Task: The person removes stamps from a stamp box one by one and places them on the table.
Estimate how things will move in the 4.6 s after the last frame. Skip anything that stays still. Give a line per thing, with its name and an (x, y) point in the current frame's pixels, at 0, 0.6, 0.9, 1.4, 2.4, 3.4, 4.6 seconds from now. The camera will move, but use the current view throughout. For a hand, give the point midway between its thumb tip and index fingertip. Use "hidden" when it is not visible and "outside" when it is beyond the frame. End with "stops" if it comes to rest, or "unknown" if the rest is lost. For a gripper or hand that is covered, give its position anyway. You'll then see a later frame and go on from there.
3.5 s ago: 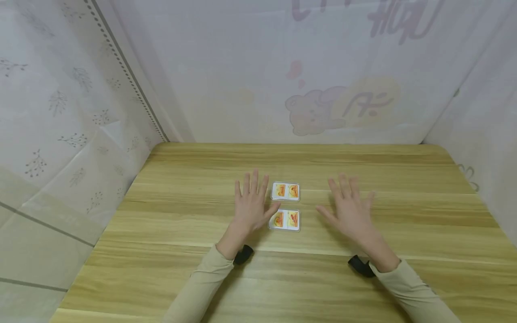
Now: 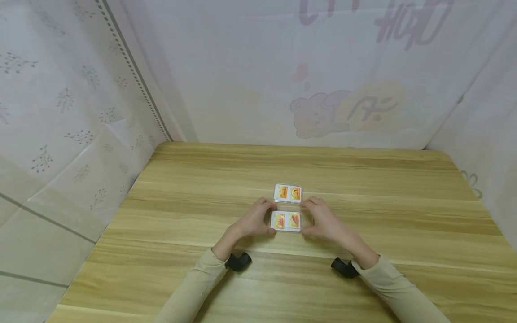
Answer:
clear plastic box lid: (293, 216) (310, 216) (316, 216) (327, 218) (342, 221) (359, 224) (363, 228)
right hand: (295, 220) (309, 219) (315, 219) (326, 220) (344, 223) (359, 227) (364, 232)

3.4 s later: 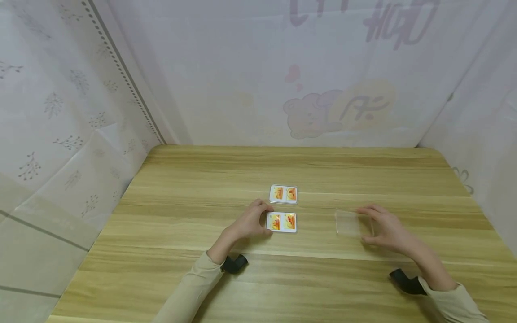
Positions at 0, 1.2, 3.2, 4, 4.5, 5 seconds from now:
right hand: (354, 226) (359, 231) (326, 216) (308, 214) (298, 215) (291, 218)

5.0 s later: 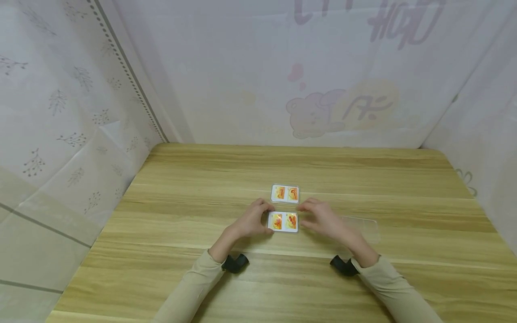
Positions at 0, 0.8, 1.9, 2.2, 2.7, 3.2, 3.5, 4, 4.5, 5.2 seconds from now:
yellow and red stamp: (292, 222) (292, 222) (292, 221) (292, 221) (292, 221) (291, 220) (291, 219) (293, 218) (297, 218) (304, 217)
right hand: (292, 218) (288, 219) (288, 220) (287, 219) (288, 218) (287, 216) (288, 215) (290, 214) (294, 213) (302, 212)

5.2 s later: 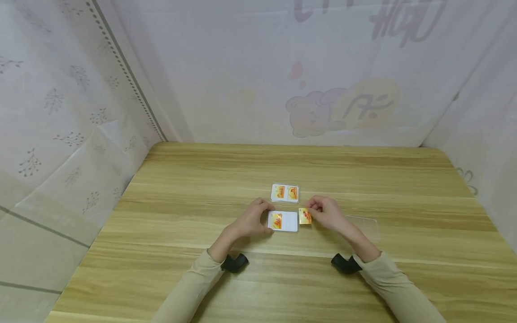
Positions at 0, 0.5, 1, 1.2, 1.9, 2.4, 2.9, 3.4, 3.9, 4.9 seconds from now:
yellow and red stamp: (305, 216) (312, 215) (319, 216) (322, 216) (328, 219) stops
right hand: (302, 211) (309, 211) (316, 211) (319, 212) (326, 215) (329, 218) (328, 219) (328, 219) (326, 216) (304, 211)

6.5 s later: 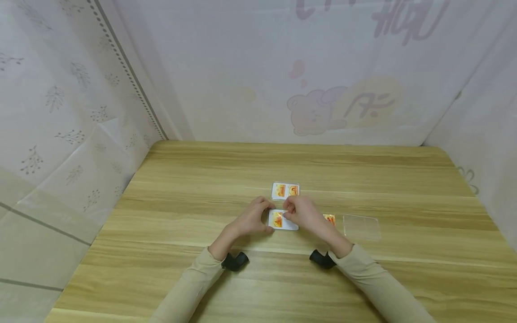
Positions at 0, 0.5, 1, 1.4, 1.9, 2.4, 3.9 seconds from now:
yellow and red stamp: (278, 220) (278, 220) (278, 220) (278, 219) (278, 219) (278, 219) (299, 216)
right hand: (278, 214) (273, 217) (273, 218) (274, 217) (274, 216) (275, 218) (296, 211)

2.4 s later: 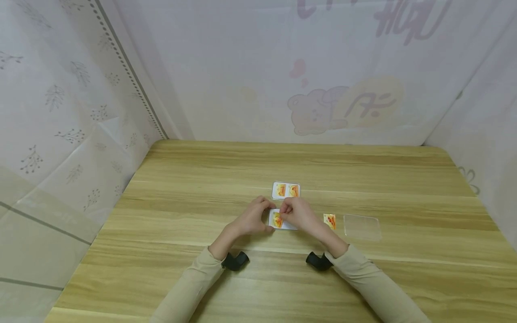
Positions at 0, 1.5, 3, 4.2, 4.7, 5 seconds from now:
yellow and red stamp: (279, 219) (299, 216) (312, 218) stops
left hand: (268, 221) (268, 221) (269, 221) (270, 218) (290, 214) (304, 215)
right hand: (276, 217) (296, 211) (311, 214) (314, 209) (327, 208) (336, 210)

